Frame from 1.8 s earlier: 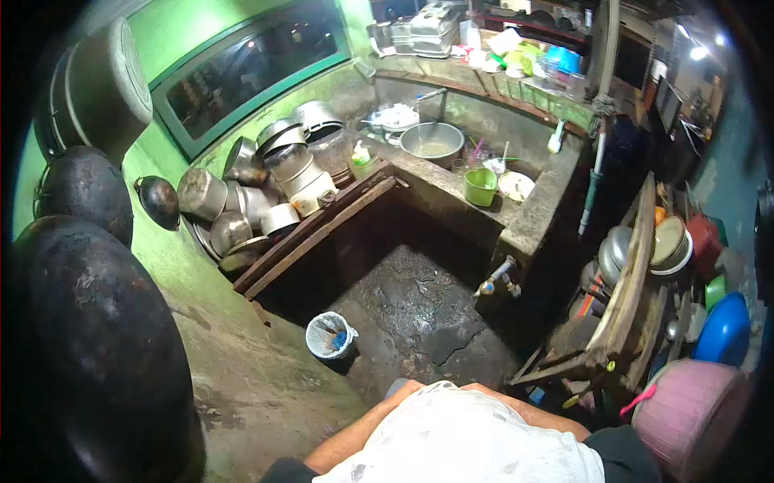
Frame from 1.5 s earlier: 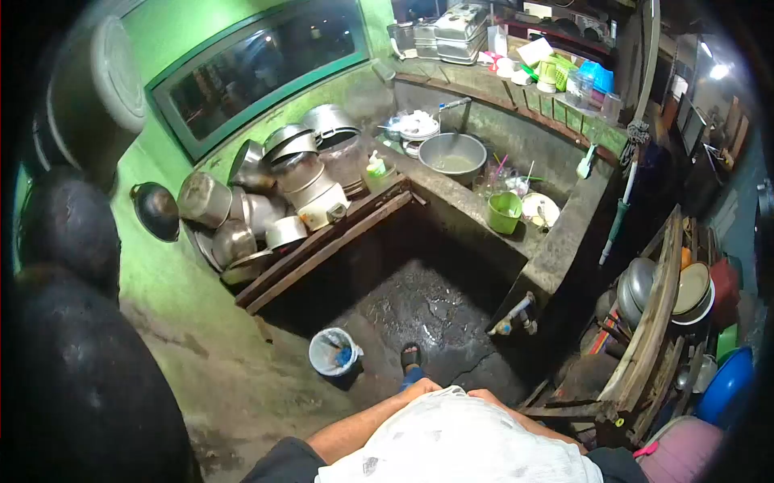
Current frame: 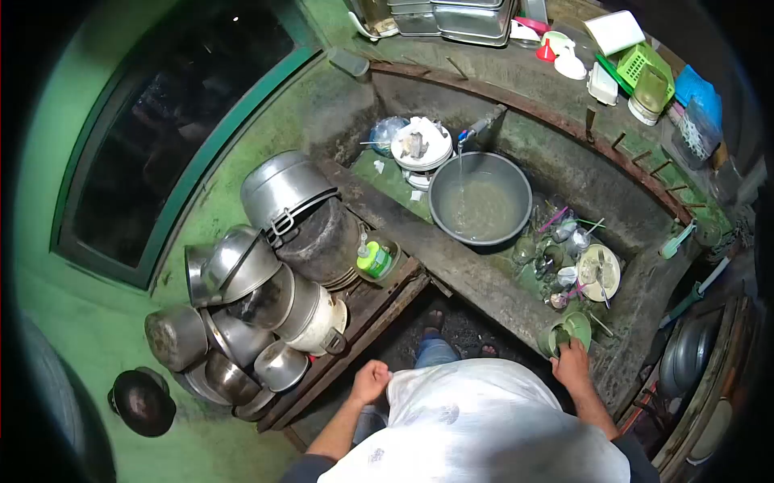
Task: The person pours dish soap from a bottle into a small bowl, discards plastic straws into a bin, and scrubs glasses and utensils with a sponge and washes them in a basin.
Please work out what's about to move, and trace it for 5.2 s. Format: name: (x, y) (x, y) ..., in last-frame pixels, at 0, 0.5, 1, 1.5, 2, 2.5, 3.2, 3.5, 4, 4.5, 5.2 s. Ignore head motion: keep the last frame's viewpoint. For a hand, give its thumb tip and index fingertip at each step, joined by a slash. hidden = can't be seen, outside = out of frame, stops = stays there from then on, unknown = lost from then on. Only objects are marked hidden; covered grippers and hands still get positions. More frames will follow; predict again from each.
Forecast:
green dish soap bottle: (374, 257) (374, 256) (466, 196) (685, 372) (622, 339) (630, 340) (635, 344) (641, 343) (595, 324) (430, 274) (374, 265)
small green plastic bowl: (566, 334) (574, 331) (573, 334) (573, 334) (573, 334) (573, 334) (573, 334) (573, 334) (573, 334) (573, 334) (542, 271)
dark green scouring sponge: (561, 337) (561, 337) (561, 337) (561, 337) (561, 337) (561, 337) (561, 337) (561, 337) hidden hidden (545, 277)
left hand: (388, 372)/(382, 369) (376, 260)/(365, 243) (448, 212)/(432, 166) (487, 284)/(481, 263) (416, 334)/(414, 323) (405, 342)/(403, 334) (407, 342)/(405, 334) (410, 339)/(409, 332) (498, 323)/(510, 299) (424, 288)/(414, 261) (364, 271)/(358, 249)
right hand: (554, 360)/(562, 345) (563, 352)/(577, 344) (517, 296)/(513, 279) (676, 386)/(696, 372) (619, 341)/(632, 334) (631, 343)/(644, 335) (638, 347)/(652, 336) (643, 346)/(658, 334) (621, 325)/(609, 310) (525, 312)/(523, 306) (534, 286)/(543, 292)

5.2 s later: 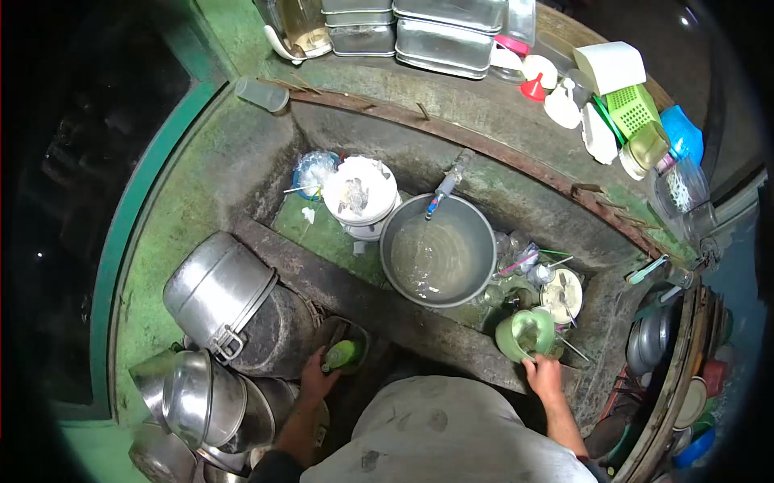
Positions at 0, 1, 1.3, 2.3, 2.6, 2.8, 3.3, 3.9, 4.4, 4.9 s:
small green plastic bowl: (526, 336) (435, 250) (451, 254) (561, 388) (561, 388) (561, 388) (561, 388) (561, 388) hidden hidden
dark green scouring sponge: (527, 338) (434, 249) (445, 251) (566, 389) (561, 385) (559, 383) hidden hidden hidden hidden
bunch of pink and green plastic straws: (518, 263) (518, 263) (518, 263) (518, 263) (518, 263) (518, 263) (518, 263) (518, 263) (518, 263) (512, 240)
left hand: (337, 370)/(323, 348) (316, 369)/(316, 362) (335, 351)/(335, 346) (457, 430)/(459, 423) (445, 437)/(447, 430) (444, 434)/(446, 427) (437, 390)/(441, 383) (417, 359)/(420, 353) (383, 419)/(383, 416) (394, 419)/(393, 415)
right hand: (525, 361)/(534, 362) (439, 263)/(443, 265) (453, 279)/(459, 280) (563, 395)/(569, 384) (559, 390)/(567, 384) (554, 388)/(557, 393) (554, 388)/(557, 385) (580, 323)/(583, 330) (558, 253)/(562, 250) (511, 243)/(512, 232)

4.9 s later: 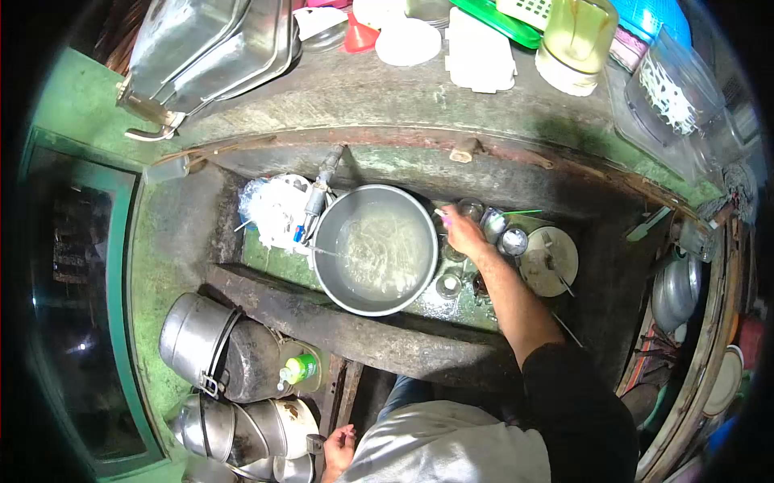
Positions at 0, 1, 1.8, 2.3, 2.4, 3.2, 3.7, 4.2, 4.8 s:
bunch of pink and green plastic straws: (445, 221) (506, 228) (482, 256) (474, 273) (480, 267) (316, 428) outside outside outside
left hand: (350, 433)/(351, 428) (354, 431)/(353, 426) (357, 430)/(357, 426) (360, 424)/(362, 420) (361, 425)/(363, 421) (334, 457)/(324, 442) outside outside outside
right hand: (445, 226)/(444, 211) (519, 205)/(519, 206) (491, 213)/(493, 208) (479, 244)/(486, 237) (491, 241)/(492, 239) (336, 423)/(341, 417) outside outside/(388, 480) outside

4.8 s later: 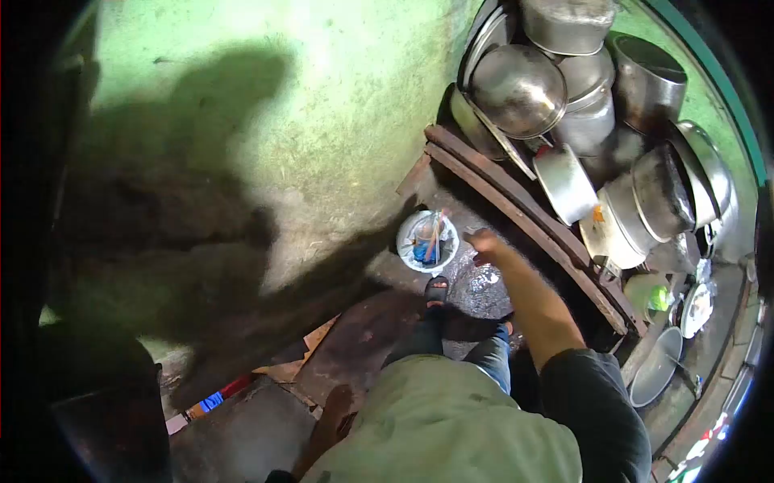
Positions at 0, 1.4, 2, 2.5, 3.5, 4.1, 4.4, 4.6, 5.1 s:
clear glass mug with handle: (613, 398) (613, 398) (613, 398) (612, 398) (651, 345) (632, 408) (611, 422) (619, 424) (628, 416)
left hand: (352, 387)/(354, 387) (595, 338)/(593, 333) (637, 363)/(635, 362) (610, 402)/(616, 399) (650, 359)/(657, 346) (645, 414)/(639, 413) (627, 427)/(614, 431) (636, 430)/(618, 434) (627, 430)/(634, 420)
right hand: (463, 237)/(469, 243) (539, 452)/(540, 454) (549, 461)/(543, 463) (530, 446)/(530, 448) (527, 453)/(520, 453) (539, 454)/(536, 454) (557, 452)/(553, 452) (558, 455)/(558, 454) (568, 476)/(567, 473)

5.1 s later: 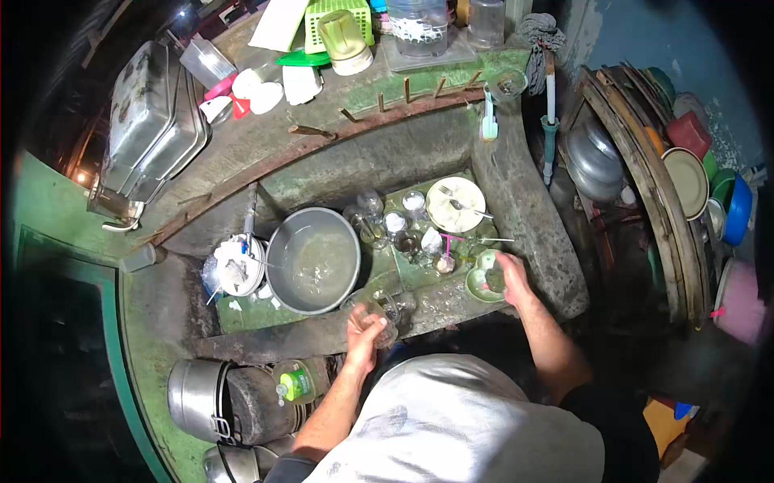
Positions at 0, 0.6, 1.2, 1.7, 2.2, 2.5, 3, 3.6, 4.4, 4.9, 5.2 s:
dark green scouring sponge: (495, 278) (394, 285) (354, 273) (376, 271) (387, 274) (402, 284) (409, 275) (370, 229) (325, 259) (392, 279) (376, 213)
clear glass mug with handle: (374, 318) (386, 297) (348, 275) (370, 270) (373, 272) (384, 274) (390, 270) (374, 276) (312, 286) (323, 278) hidden
left hand: (384, 322)/(367, 305) (382, 320)/(363, 285) (330, 293)/(320, 254) (323, 266)/(340, 253) (337, 268)/(361, 265) (341, 265)/(358, 257) (353, 261)/(374, 274) (374, 297)/(368, 262) (303, 276)/(310, 273) (327, 276)/(316, 276) (322, 282)/(312, 275)
right hand: (490, 260)/(488, 258) (407, 287)/(410, 268) (358, 287)/(356, 267) (368, 292)/(370, 267) (389, 304)/(372, 274) (393, 301)/(376, 274) (397, 302)/(395, 277) (367, 219)/(377, 219) (314, 258)/(320, 252) (382, 266)/(388, 274) (373, 215)/(374, 207)

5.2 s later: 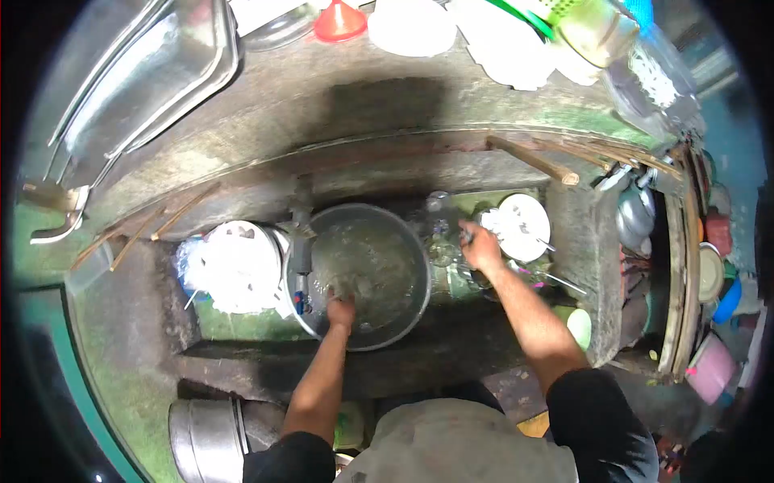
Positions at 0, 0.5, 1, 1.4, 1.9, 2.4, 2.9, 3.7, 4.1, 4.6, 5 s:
dark green scouring sponge: (467, 238) (497, 263) (531, 295) (592, 311) (573, 380) (571, 389) (563, 384) (516, 369) (460, 328) (457, 320) (435, 291)
clear drinking glass: (439, 204) (448, 209) (523, 258) (532, 318) (566, 381) (566, 394) (553, 391) (465, 362) (438, 349) (407, 320) (385, 296)
left hand: (354, 296)/(339, 284) (368, 335)/(359, 323) (517, 289)/(502, 250) (511, 312)/(525, 300) (558, 376)/(554, 354) (562, 393)/(555, 366) (547, 395)/(545, 370) (465, 357)/(460, 338) (439, 355)/(437, 328) (406, 328)/(399, 309) (390, 294)/(375, 288)
right hand: (464, 241)/(463, 228) (451, 218)/(455, 210) (542, 272)/(532, 271) (610, 304)/(595, 286) (558, 397)/(551, 392) (562, 401)/(555, 390) (568, 378)/(556, 380) (500, 370)/(507, 358) (453, 325)/(458, 315) (449, 323)/(449, 309) (429, 285)/(432, 278)

